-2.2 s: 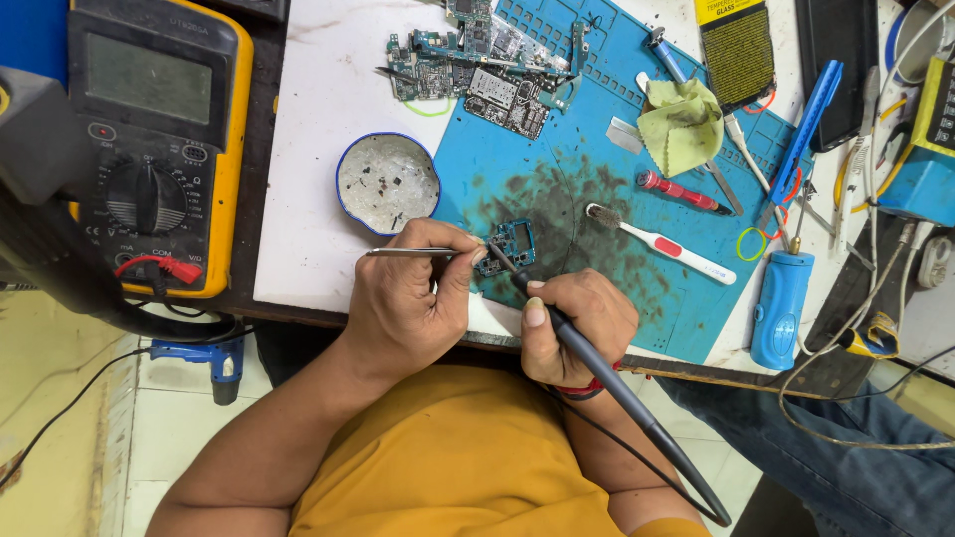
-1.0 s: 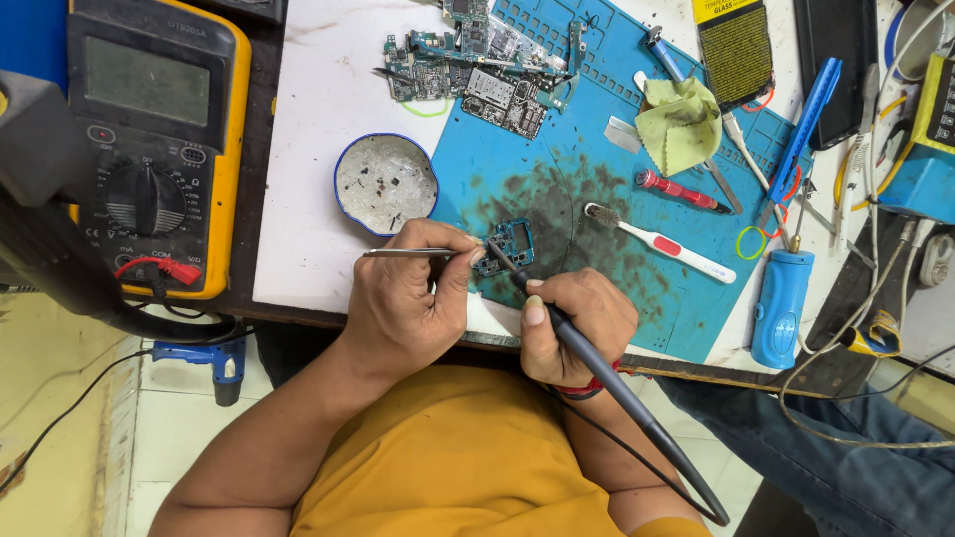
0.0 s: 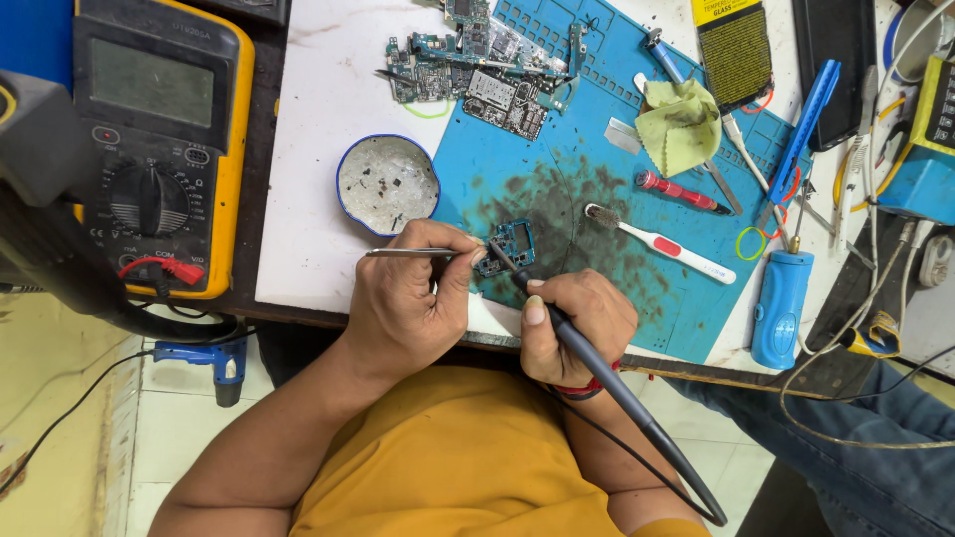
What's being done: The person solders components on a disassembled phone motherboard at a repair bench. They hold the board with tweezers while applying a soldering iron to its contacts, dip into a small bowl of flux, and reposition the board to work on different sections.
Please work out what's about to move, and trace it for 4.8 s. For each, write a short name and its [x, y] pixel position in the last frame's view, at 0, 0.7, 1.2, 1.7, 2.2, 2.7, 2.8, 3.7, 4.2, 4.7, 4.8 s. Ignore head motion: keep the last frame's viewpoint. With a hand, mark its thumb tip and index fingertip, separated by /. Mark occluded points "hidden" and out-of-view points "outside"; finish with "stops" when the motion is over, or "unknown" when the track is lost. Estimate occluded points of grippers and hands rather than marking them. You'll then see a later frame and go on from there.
grey soldering iron: [585, 352] [587, 350] [600, 332] [605, 352] [582, 390] [543, 319] [557, 313] [600, 323] [592, 345] stops
metal tweezers: [422, 252] [421, 254] [410, 253] [405, 273] [400, 274] [419, 264] [420, 259] [414, 248] stops
small teal phone motherboard: [501, 248] [501, 249] [502, 257] [502, 288] [499, 303] [500, 278] [502, 273] [497, 244] stops
left hand: [477, 248]/[462, 241] [478, 249]/[463, 242] [472, 252]/[456, 244] [466, 271]/[453, 268] [460, 277]/[447, 274] [476, 276]/[461, 273] [478, 274]/[465, 268] [472, 247]/[461, 242] stops
right hand: [532, 294]/[542, 288] [531, 295]/[541, 289] [566, 291]/[572, 276] [576, 292]/[585, 280] [545, 322]/[561, 299] [518, 301]/[533, 251] [526, 283]/[547, 241] [563, 285]/[579, 266] [547, 298]/[554, 295] stops

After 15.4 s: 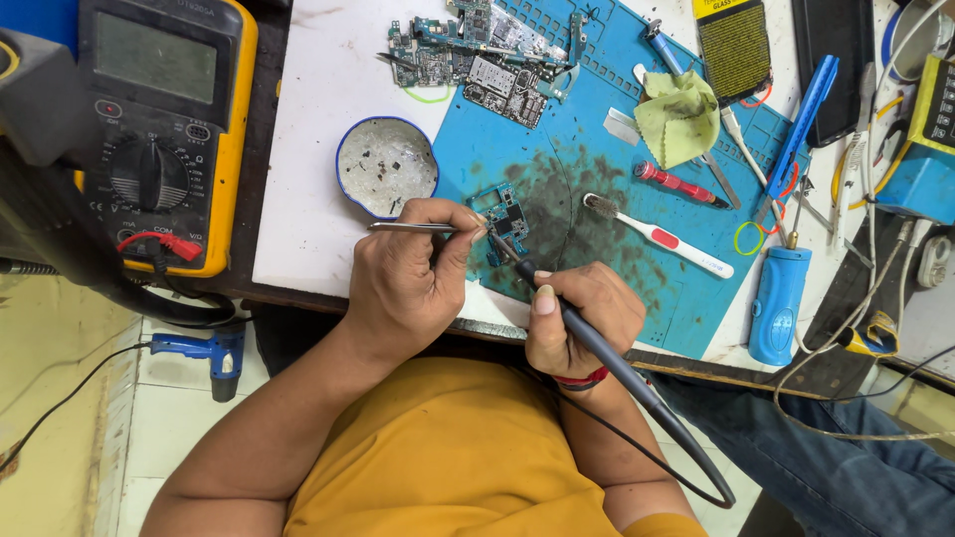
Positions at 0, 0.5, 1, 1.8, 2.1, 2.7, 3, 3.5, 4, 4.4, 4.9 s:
grey soldering iron: [586, 331] [588, 313] [531, 279] [585, 323] [595, 338] stops
metal tweezers: [425, 227] [423, 228] [401, 238] [421, 239] [425, 234] stops
small teal phone motherboard: [498, 222] [499, 227] [497, 243] [502, 236] [501, 229] stops
right hand: [541, 284]/[551, 282] [558, 268]/[567, 245] [514, 263]/[510, 221] [545, 283]/[574, 252] [552, 286]/[550, 279] [543, 277]/[549, 280] stops

